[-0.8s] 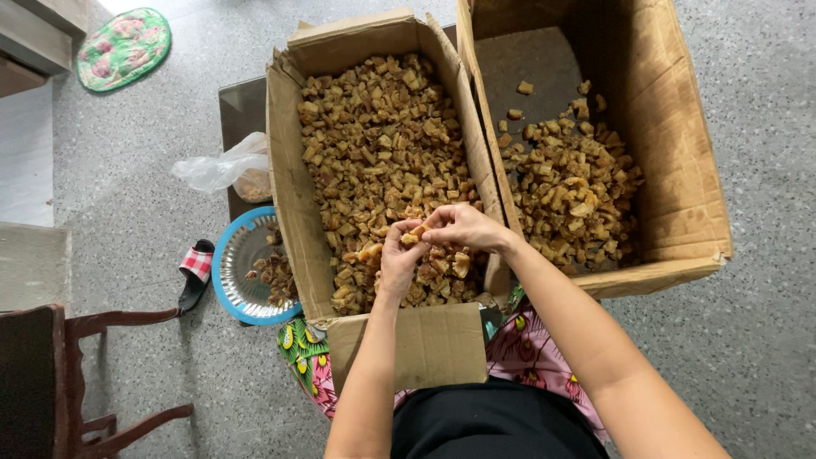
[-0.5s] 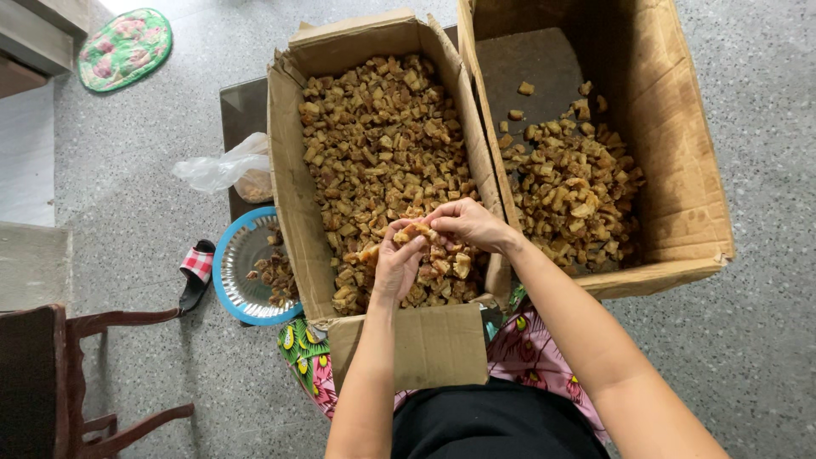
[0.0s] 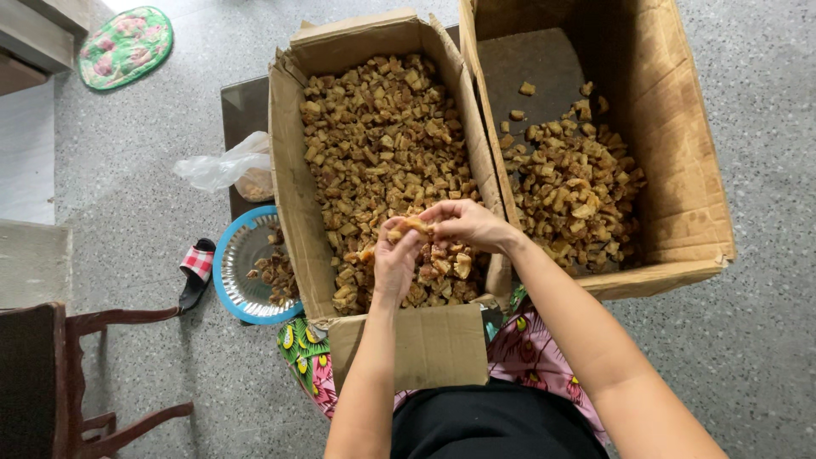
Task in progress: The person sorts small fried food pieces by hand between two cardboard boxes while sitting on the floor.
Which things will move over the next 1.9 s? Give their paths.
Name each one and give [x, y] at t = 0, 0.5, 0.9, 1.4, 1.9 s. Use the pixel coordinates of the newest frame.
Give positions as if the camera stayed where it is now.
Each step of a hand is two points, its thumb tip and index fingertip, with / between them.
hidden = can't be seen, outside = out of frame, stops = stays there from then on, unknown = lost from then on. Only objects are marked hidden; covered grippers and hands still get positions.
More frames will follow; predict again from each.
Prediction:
left hand: [415, 232]/[406, 219] [410, 229]/[415, 224] [400, 230]/[411, 224] [415, 232]/[416, 222] [406, 229]/[417, 232]

